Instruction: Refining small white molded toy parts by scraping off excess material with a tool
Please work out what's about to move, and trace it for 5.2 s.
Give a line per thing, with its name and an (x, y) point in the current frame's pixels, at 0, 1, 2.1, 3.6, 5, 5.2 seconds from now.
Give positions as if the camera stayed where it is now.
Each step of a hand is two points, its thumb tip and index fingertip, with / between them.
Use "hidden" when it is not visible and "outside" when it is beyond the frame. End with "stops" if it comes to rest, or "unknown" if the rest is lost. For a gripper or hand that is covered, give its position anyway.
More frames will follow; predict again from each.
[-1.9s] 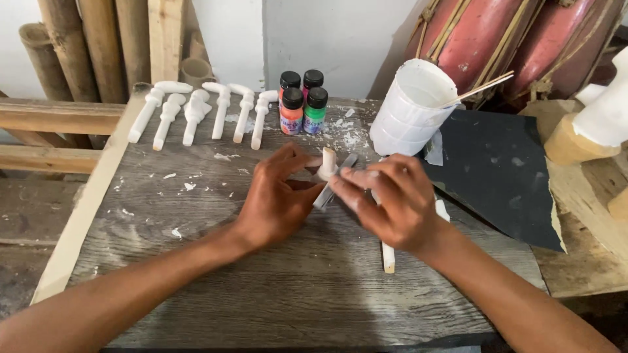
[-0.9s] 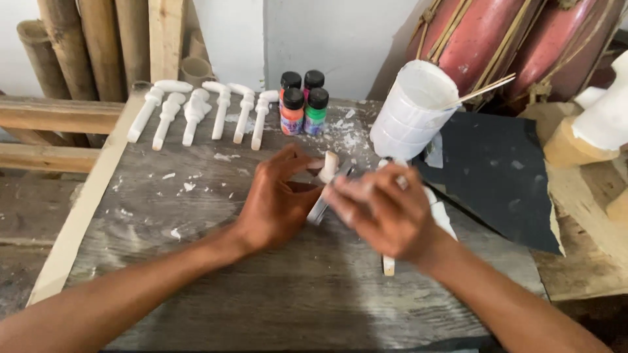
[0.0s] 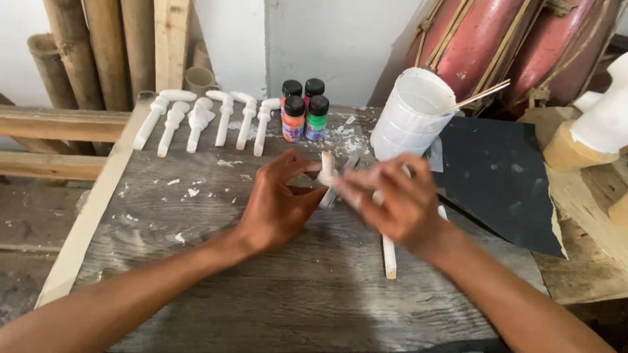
folded gray sandpaper strip: (339, 180) (337, 185) (340, 182) (342, 179) (334, 194) (340, 187)
left hand: (329, 189)/(328, 170) (335, 187)/(332, 167) (333, 189)/(334, 169) (333, 188)/(323, 174) (338, 192)/(322, 176) (333, 197)/(322, 182)
right hand: (345, 179)/(344, 185) (341, 180)/(337, 188) (339, 182)/(341, 187) (349, 177)/(345, 181) (338, 189)/(334, 199) (345, 182)/(344, 188)

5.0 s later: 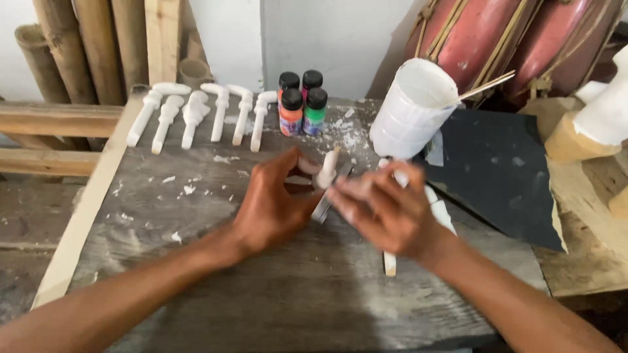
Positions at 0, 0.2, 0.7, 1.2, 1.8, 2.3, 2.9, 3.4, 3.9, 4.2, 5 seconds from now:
folded gray sandpaper strip: (332, 193) (338, 186) (332, 190) (332, 191) (329, 192) (329, 191) (346, 171) (346, 174) (337, 190) (330, 198) (348, 173)
left hand: (336, 191)/(319, 174) (331, 195)/(319, 180) (333, 191)/(319, 178) (330, 194)/(319, 179) (335, 194)/(322, 178) (335, 191)/(317, 176) (332, 196)/(341, 174) (325, 190)/(336, 167) (325, 189)/(343, 171) (327, 196)/(340, 175) (331, 187)/(335, 159)
right hand: (336, 188)/(332, 198) (343, 181)/(341, 187) (343, 185)/(341, 192) (339, 182)/(340, 195) (335, 187)/(339, 195) (334, 184)/(334, 192) (351, 168)/(348, 176) (349, 170)/(354, 180) (341, 184)/(344, 197) (332, 196)/(337, 203) (355, 168)/(352, 179)

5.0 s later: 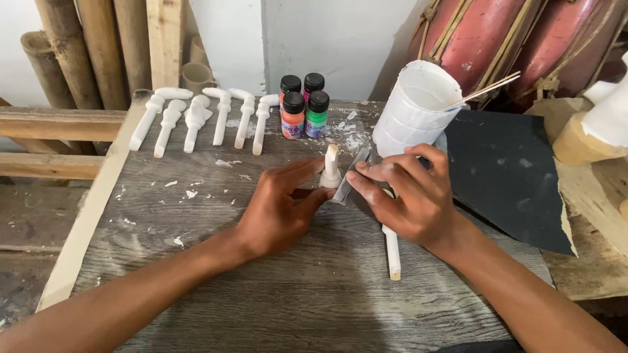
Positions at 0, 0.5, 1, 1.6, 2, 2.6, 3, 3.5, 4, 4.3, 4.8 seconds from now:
folded gray sandpaper strip: (350, 176) (345, 180) (349, 176) (359, 167) (347, 181) (339, 191) (348, 176) (336, 192) (338, 191) (333, 198) (343, 185)
left hand: (334, 189)/(338, 161) (327, 191)/(337, 163) (331, 191)/(342, 164) (334, 193)/(328, 170) (337, 200)/(326, 178) (331, 198)/(321, 179) (333, 196)/(322, 178) (332, 194)/(319, 178) (328, 192)/(317, 177) (330, 196)/(319, 179) (333, 199)/(326, 182)
right hand: (358, 170)/(354, 182) (353, 171)/(353, 185) (359, 166)/(353, 178) (370, 156)/(369, 168) (353, 173)/(349, 188) (346, 181)/(339, 194) (355, 167)/(358, 191) (342, 183)/(335, 197) (348, 181)/(337, 196) (337, 193)/(335, 203) (345, 181)/(342, 191)

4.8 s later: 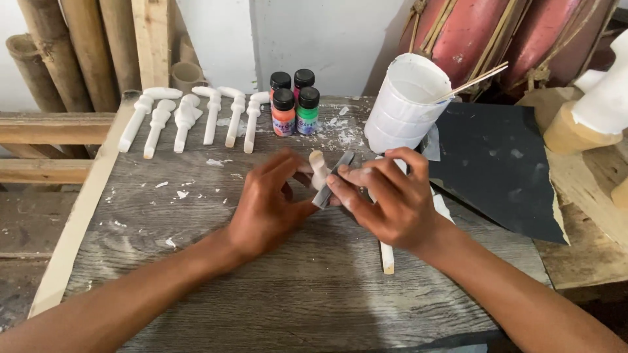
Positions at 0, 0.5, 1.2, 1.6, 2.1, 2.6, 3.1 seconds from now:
folded gray sandpaper strip: (333, 179) (332, 177) (345, 167) (326, 189) (334, 177) (341, 172) (330, 177)
left hand: (324, 194)/(316, 178) (321, 188)/(330, 173) (325, 190)/(326, 179) (317, 190)/(325, 175) (317, 188)/(322, 171) (319, 189)/(324, 182) (320, 192)/(312, 165)
right hand: (334, 176)/(331, 185) (334, 174)/(328, 185) (352, 159)/(346, 171) (335, 181)/(330, 191) (345, 169)/(338, 183) (343, 168)/(342, 177) (338, 170)/(335, 181)

